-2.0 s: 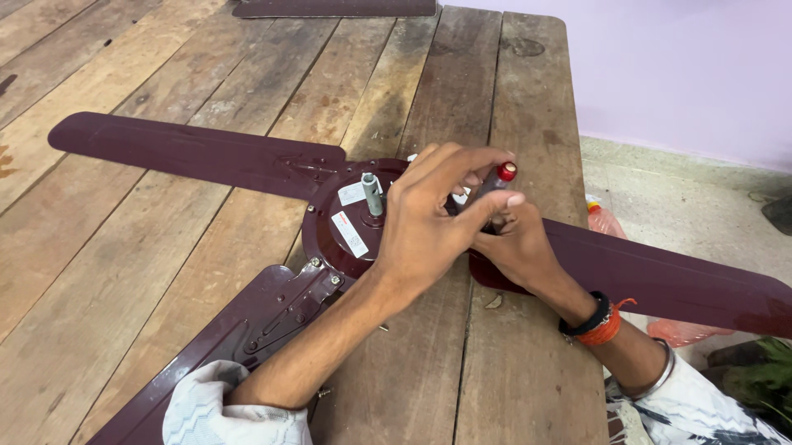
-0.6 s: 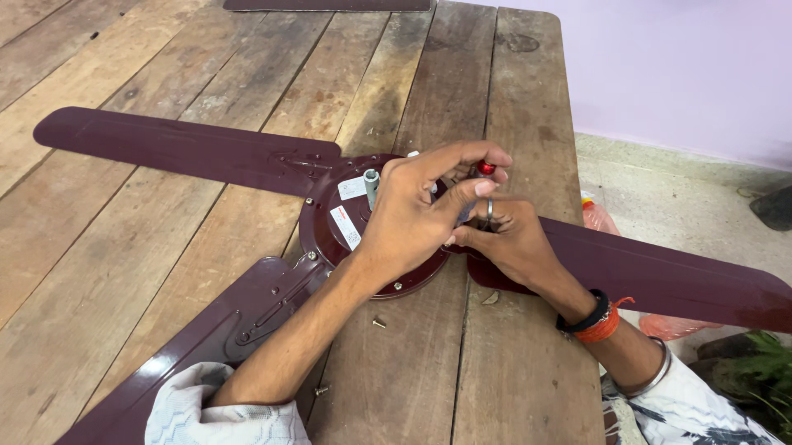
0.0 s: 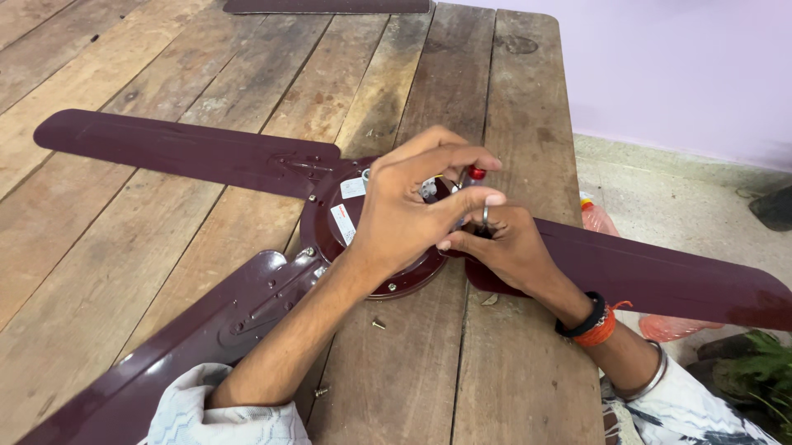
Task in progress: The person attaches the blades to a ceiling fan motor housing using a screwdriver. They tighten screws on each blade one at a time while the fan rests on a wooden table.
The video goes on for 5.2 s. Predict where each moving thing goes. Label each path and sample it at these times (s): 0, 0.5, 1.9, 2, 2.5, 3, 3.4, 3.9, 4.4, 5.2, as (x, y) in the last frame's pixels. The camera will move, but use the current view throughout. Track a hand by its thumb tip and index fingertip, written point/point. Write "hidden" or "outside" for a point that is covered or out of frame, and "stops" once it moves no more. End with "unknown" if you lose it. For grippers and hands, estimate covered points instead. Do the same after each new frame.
clear screwdriver with red cap: (468, 188) (461, 196) (475, 174) (472, 173) (466, 168) (468, 174) (469, 176) (474, 174) (465, 170) (465, 168)
left hand: (496, 195)/(492, 162) (484, 176)/(485, 153) (478, 190)/(494, 130) (476, 189)/(491, 126) (475, 189)/(475, 110) (477, 191)/(477, 124) (476, 195)/(473, 137) (477, 189)/(468, 163) (467, 175)/(466, 145) (468, 174)/(467, 124)
right hand: (447, 239)/(446, 234) (445, 233)/(446, 230) (449, 221)/(451, 213) (447, 219)/(451, 212) (448, 213)/(448, 200) (448, 214)/(454, 206) (451, 214)/(451, 205) (453, 210)/(453, 209) (448, 214)/(450, 210) (447, 215)/(448, 207)

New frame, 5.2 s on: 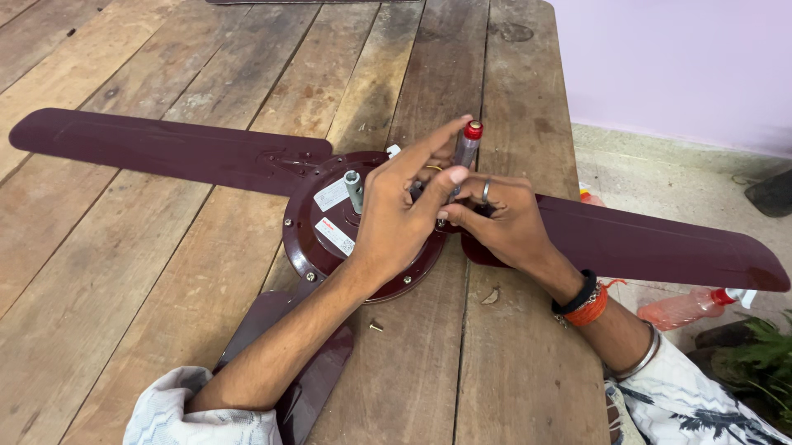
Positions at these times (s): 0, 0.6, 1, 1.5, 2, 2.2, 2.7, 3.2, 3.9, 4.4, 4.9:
clear screwdriver with red cap: (462, 162) (461, 165) (459, 166) (454, 168) (453, 170) (452, 167) (454, 169) (459, 172) (461, 171) (447, 172) (446, 171)
maroon fan blade: (629, 244) (629, 244) (629, 244) (629, 244) (633, 246) (634, 245) (660, 219) (649, 228) stops
left hand: (465, 169)/(464, 117) (472, 177)/(461, 127) (466, 178)/(459, 131) (459, 178)/(463, 133) (461, 176)/(464, 134) (461, 174)/(463, 133) (460, 176)/(473, 143) (468, 188)/(462, 157) (468, 188)/(461, 143) (467, 176)/(480, 130) (464, 179)/(476, 144)
right hand: (444, 211)/(445, 203) (444, 213)/(446, 202) (440, 215)/(445, 203) (439, 221)/(442, 204) (461, 277)/(463, 183) (485, 268)/(457, 191) (507, 271)/(462, 191) (503, 272)/(462, 190) (495, 275)/(460, 189) (503, 273)/(459, 190) (496, 276)/(455, 189)

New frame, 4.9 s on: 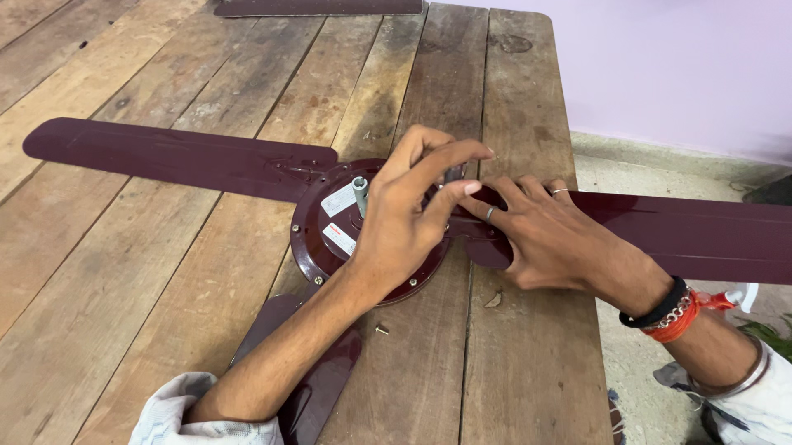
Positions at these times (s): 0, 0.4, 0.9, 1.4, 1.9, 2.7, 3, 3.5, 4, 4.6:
clear screwdriver with red cap: (452, 178) (450, 180) (465, 183) (471, 203) (460, 209) (522, 205) (516, 198) (514, 173) (479, 171) (479, 177)
maroon fan blade: (646, 234) (646, 235) (645, 234) (648, 233) (646, 234) (648, 245) (646, 264) (637, 268) stops
left hand: (469, 185)/(480, 152) (455, 175)/(469, 136) (474, 210)/(451, 193) (452, 228)/(460, 201) (450, 231)/(447, 211) (452, 214)/(456, 206) (453, 206)/(456, 195) (448, 197)/(452, 190) (439, 188)/(452, 147) (399, 302)/(419, 284)
right hand: (500, 280)/(459, 195) (498, 281)/(460, 197) (511, 270)/(468, 200) (514, 270)/(464, 197) (514, 272)/(460, 201) (504, 274)/(455, 197) (495, 279)/(459, 201) (485, 199)/(464, 183) (462, 192)/(472, 156) (464, 197)/(469, 175)

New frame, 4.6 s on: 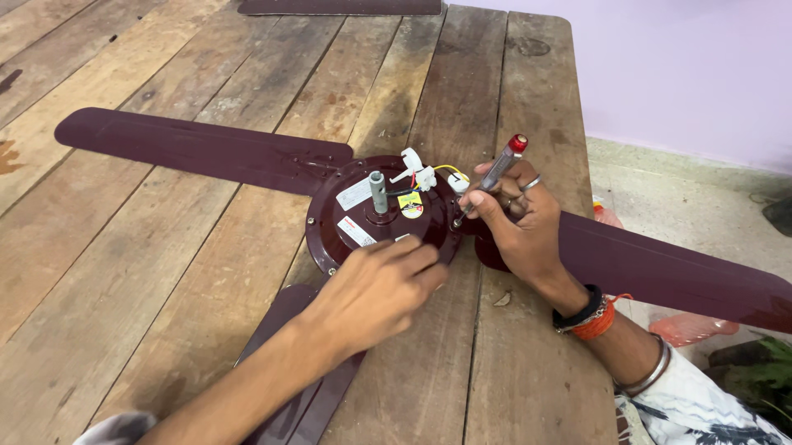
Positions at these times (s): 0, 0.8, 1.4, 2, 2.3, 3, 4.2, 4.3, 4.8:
clear screwdriver with red cap: (493, 176) (451, 267) (390, 313) (380, 317) (404, 292) (386, 336) (406, 376) (407, 375) (471, 274)
maroon ceiling fan with round motor housing: (384, 224) (385, 208) (386, 202) (385, 201) (385, 202) (383, 203) (383, 235) stops
maroon fan blade: (648, 268) (631, 263) (631, 264) (625, 262) (621, 262) (618, 262) (619, 259) (621, 259) (629, 258)
small metal screw: hidden (376, 291) (376, 291) (376, 291) (376, 291) (367, 280) hidden hidden (381, 346)
left hand: (409, 295)/(429, 278) (368, 282)/(378, 256) (364, 232)/(357, 227) (389, 184)/(371, 145) (377, 178)/(371, 153) (379, 179)/(370, 152) (381, 208)/(374, 200) (382, 208)/(375, 198) (386, 204)/(370, 156)
right hand: (477, 195)/(482, 173) (434, 274)/(443, 260) (402, 309)/(386, 288) (404, 309)/(395, 288) (431, 286)/(400, 268) (417, 326)/(375, 301) (419, 360)/(397, 349) (420, 361)/(398, 348) (446, 264)/(441, 249)

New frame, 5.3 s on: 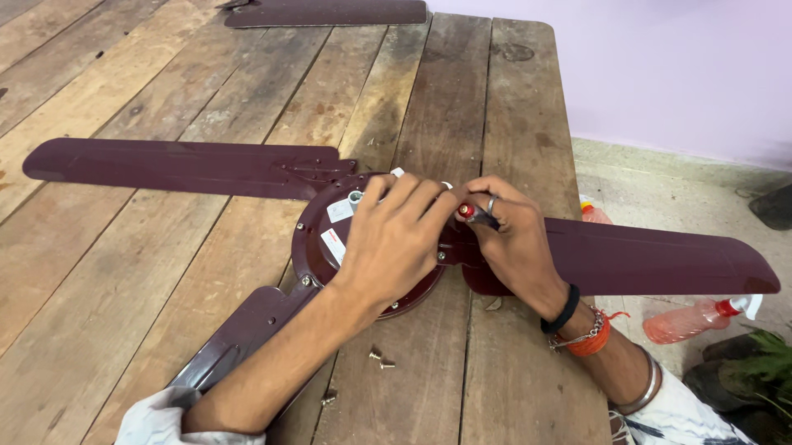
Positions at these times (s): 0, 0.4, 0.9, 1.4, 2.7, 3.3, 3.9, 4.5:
clear screwdriver with red cap: (478, 216) (478, 220) (473, 220) (459, 237) (492, 213) stops
maroon fan blade: (620, 258) (620, 258) (620, 258) (620, 258) (617, 261) (631, 283) stops
left hand: (429, 227)/(453, 194) (419, 229)/(444, 189) (417, 230)/(445, 181) (419, 231)/(444, 178) (420, 246)/(448, 225) (423, 246)/(447, 227) (421, 249)/(447, 227) (425, 244)/(449, 230)
right hand: (464, 215)/(459, 205) (481, 218)/(454, 197) (455, 221)/(447, 212) (456, 230)/(448, 224) (471, 219)/(499, 225) (479, 224)/(512, 238) (475, 223)/(501, 231) (474, 225)/(504, 235)

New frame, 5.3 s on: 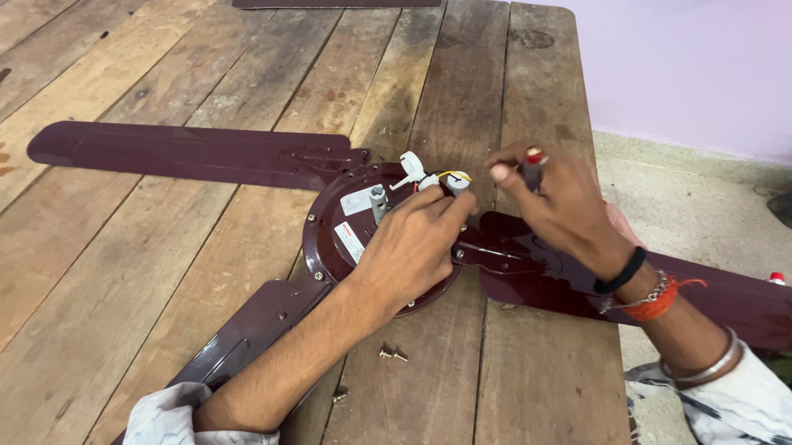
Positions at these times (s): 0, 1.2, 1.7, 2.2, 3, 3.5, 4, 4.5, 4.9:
clear screwdriver with red cap: (532, 174) (484, 171) (479, 179) (475, 169) (482, 174) (482, 170) (491, 178) (484, 172) (480, 170)
left hand: (436, 234)/(465, 212) (444, 211)/(455, 186) (477, 196)/(469, 153) (483, 167)/(481, 120) (509, 186)/(507, 130) (499, 186)/(498, 135) (507, 193)/(508, 136) (506, 183)/(505, 126) (482, 162)/(496, 122)
right hand: (497, 168)/(498, 169) (470, 200)/(478, 180) (471, 206)/(472, 183) (469, 207)/(467, 190) (464, 205)/(469, 200) (467, 205)/(467, 200) (465, 211)/(469, 209) stops

